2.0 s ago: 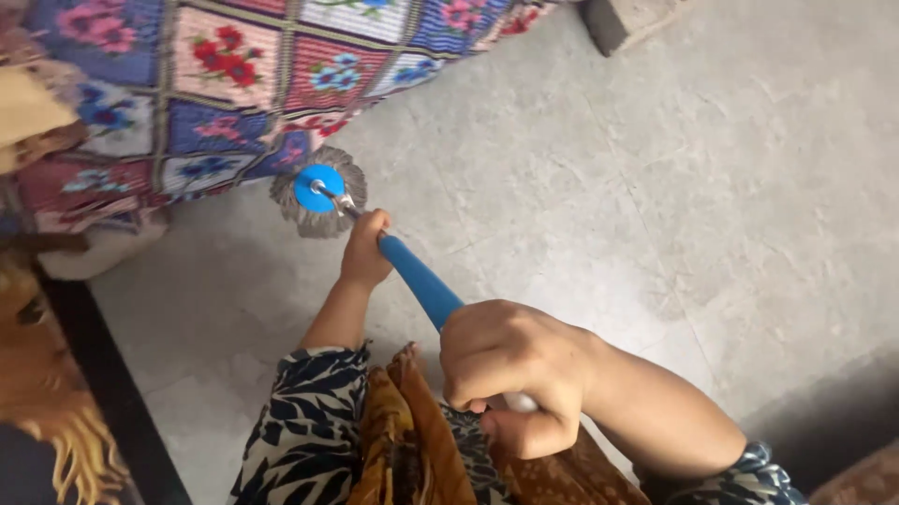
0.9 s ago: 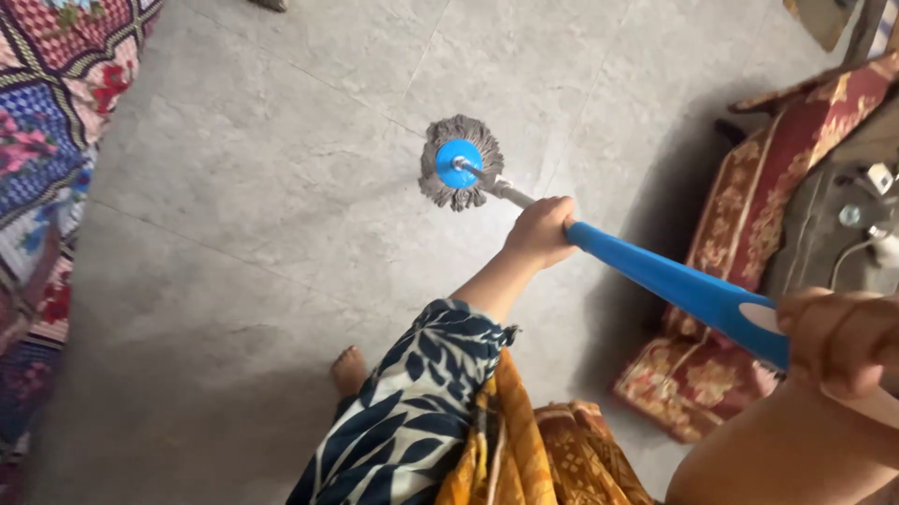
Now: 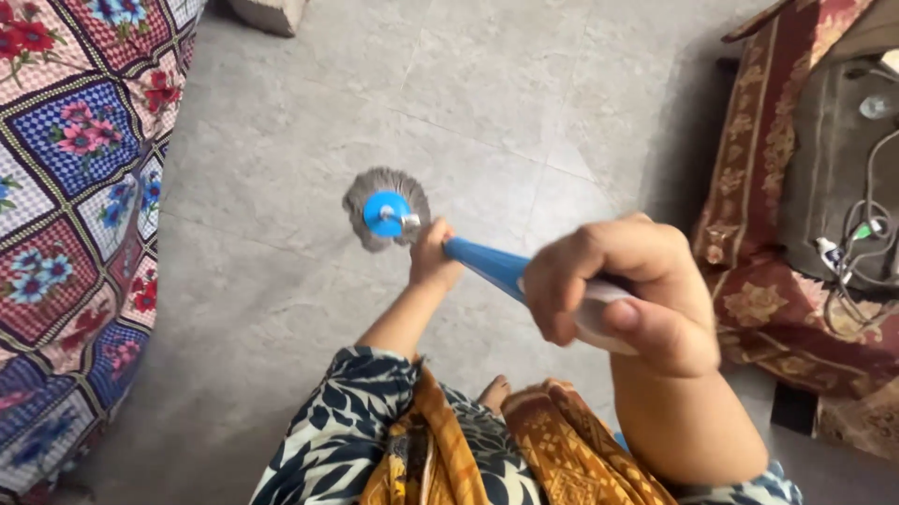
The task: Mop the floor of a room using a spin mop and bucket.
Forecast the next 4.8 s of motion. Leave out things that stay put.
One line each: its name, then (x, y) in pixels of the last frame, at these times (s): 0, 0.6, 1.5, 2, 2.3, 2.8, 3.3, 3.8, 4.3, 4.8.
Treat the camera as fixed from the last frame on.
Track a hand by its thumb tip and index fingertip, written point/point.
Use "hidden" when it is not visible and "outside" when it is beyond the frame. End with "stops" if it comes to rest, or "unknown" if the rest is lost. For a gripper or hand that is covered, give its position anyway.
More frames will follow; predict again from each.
blue spin mop: (461, 251) (609, 307) (427, 221) (458, 258) (475, 289) (439, 174) (380, 215) (455, 387) (386, 306) (462, 292)
left hand: (455, 239)/(449, 238) (578, 312)/(573, 303) (413, 205)/(410, 202) (459, 248)/(448, 239) (484, 259)/(463, 262) (441, 175)/(422, 172) (394, 172)/(388, 165) (467, 303)/(437, 299) (414, 255)/(395, 254) (463, 268)/(446, 258)
right hand: (622, 312)/(575, 314) (892, 430)/(840, 391) (561, 359)/(573, 360) (604, 336)/(600, 331) (717, 503)/(696, 470) (524, 271)/(563, 284) (298, 124)/(339, 162) outside outside outside

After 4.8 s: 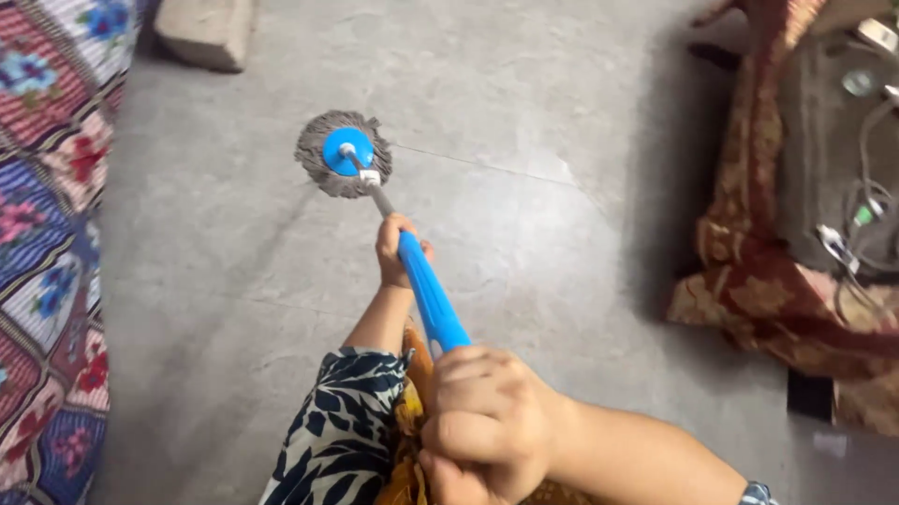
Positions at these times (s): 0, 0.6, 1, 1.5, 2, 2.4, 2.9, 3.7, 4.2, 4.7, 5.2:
blue spin mop: (410, 248) (710, 341) (712, 288) (701, 130) (667, 114) (598, 193) (578, 70) (630, 171) (595, 88) (604, 101) (633, 180)
left hand: (428, 241)/(410, 232) (661, 327)/(657, 319) (653, 292)/(649, 287) (661, 158)/(665, 145) (624, 132)/(614, 125) (566, 184)/(555, 182) (547, 101)/(542, 95) (601, 173)/(585, 171) (573, 114)/(567, 110) (582, 121)/(573, 117) (606, 181)/(591, 184)
right hand: (431, 442)/(438, 443) outside outside (826, 170)/(822, 181) (858, 53)/(848, 76) (758, 199)/(760, 208) (666, 67)/(672, 73) (798, 144)/(785, 156) (716, 96)/(712, 95) (741, 57)/(731, 60) (847, 182)/(837, 189)

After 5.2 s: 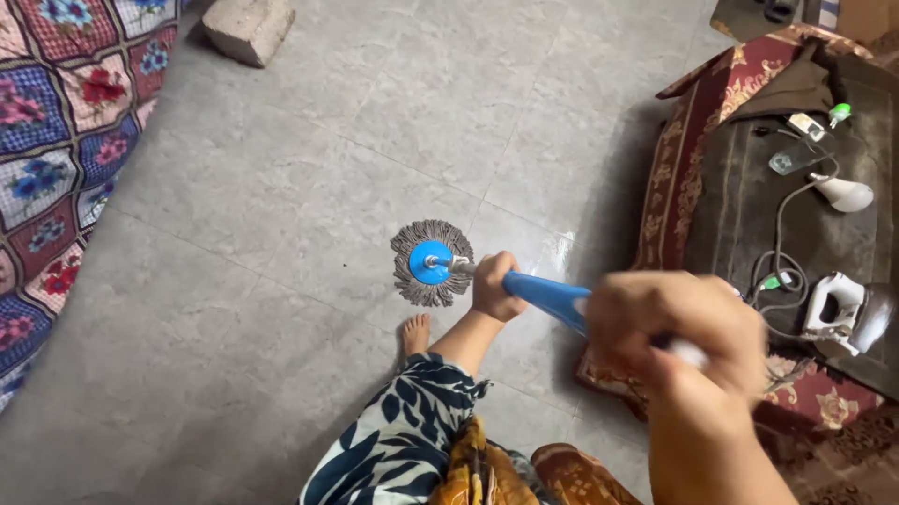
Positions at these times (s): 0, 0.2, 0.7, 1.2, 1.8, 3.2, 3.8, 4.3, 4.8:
blue spin mop: (517, 285) (534, 274) (455, 163) (440, 236) (472, 462) outside outside outside outside
left hand: (527, 274)/(512, 274) (541, 277)/(528, 271) (467, 177)/(463, 172) (457, 237)/(446, 235) (490, 409)/(476, 399) outside outside (354, 440)/(343, 434) outside
right hand: (640, 354)/(636, 358) (671, 358)/(674, 352) (491, 221)/(483, 216) (504, 248)/(501, 251) outside outside unknown

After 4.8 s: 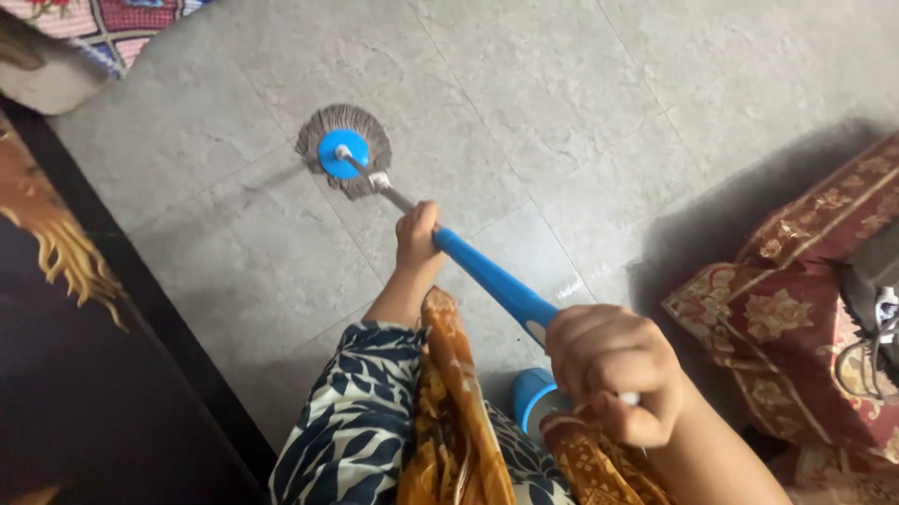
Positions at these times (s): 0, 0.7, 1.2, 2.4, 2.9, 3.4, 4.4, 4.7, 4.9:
blue spin mop: (448, 241) (757, 481) (886, 455) outside outside (777, 195) outside outside (764, 31)
left hand: (437, 222)/(435, 219) (692, 431)/(693, 427) (737, 418)/(747, 406) (857, 277)/(859, 276) (786, 247)/(793, 241) (666, 222)/(670, 211) (745, 41)/(747, 33) (737, 38)/(737, 37) (687, 66)/(685, 63)
right hand: (604, 396)/(620, 400) outside outside outside outside outside outside outside outside

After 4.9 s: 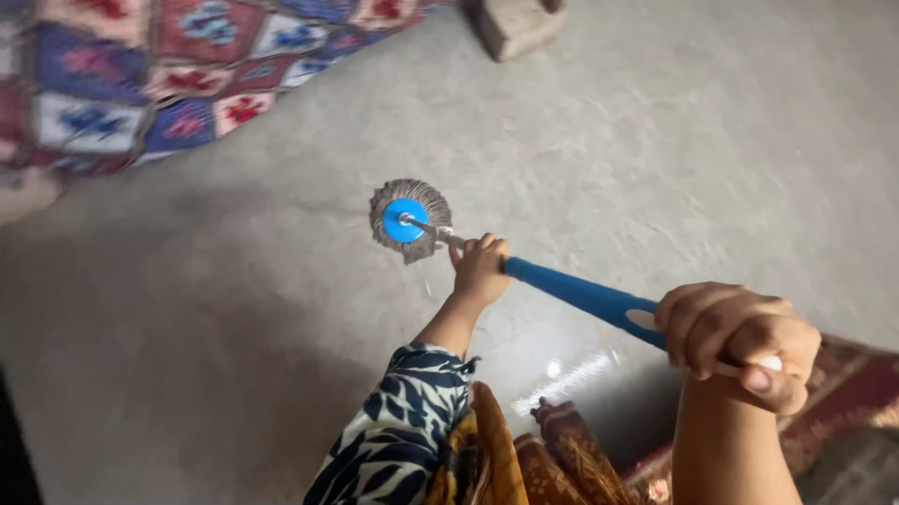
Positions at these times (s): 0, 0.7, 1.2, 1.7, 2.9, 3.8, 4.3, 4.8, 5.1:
blue spin mop: (518, 268) (177, 470) outside outside outside outside hidden hidden hidden
left hand: (505, 260)/(504, 256) (236, 397)/(232, 397) (154, 463)/(148, 468) outside outside outside outside outside outside
right hand: (751, 370)/(746, 371) outside outside outside outside outside unknown

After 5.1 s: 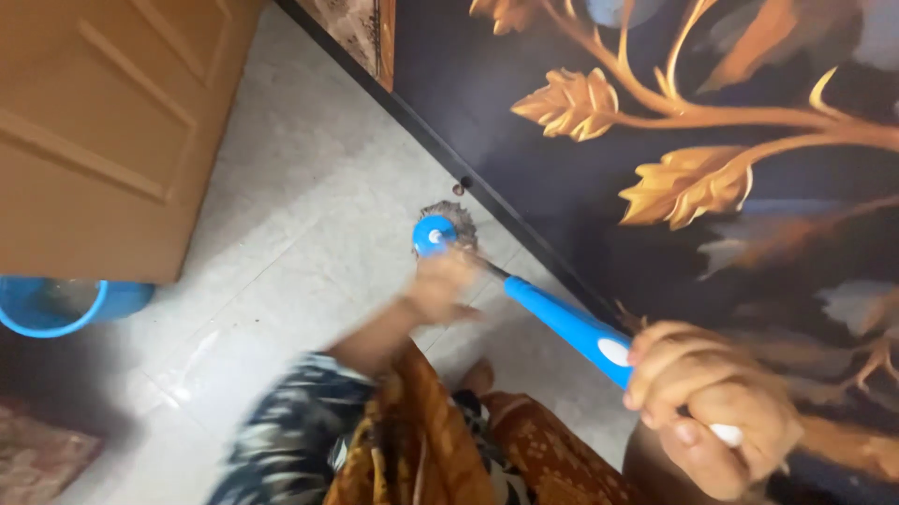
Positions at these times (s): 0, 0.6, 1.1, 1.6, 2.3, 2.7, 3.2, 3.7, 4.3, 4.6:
blue spin mop: (518, 289) (559, 237) (449, 195) (457, 278) (543, 405) (333, 370) outside (177, 378) (177, 144) (172, 171)
left hand: (476, 315)/(479, 257) (545, 250)/(553, 235) (440, 213)/(449, 198) (439, 263)/(441, 255) (529, 390)/(528, 378) (339, 339)/(337, 335) (197, 444)/(193, 436) (248, 350)/(243, 344) (265, 179)/(258, 153) (253, 205)/(243, 178)
right hand: (677, 427)/(684, 429) (791, 345)/(799, 356) (600, 281)/(620, 281) (609, 426)/(634, 425) outside/(748, 479) (447, 440)/(440, 421) outside (227, 397)/(209, 363) (15, 145)/(47, 133) (23, 176)/(42, 181)

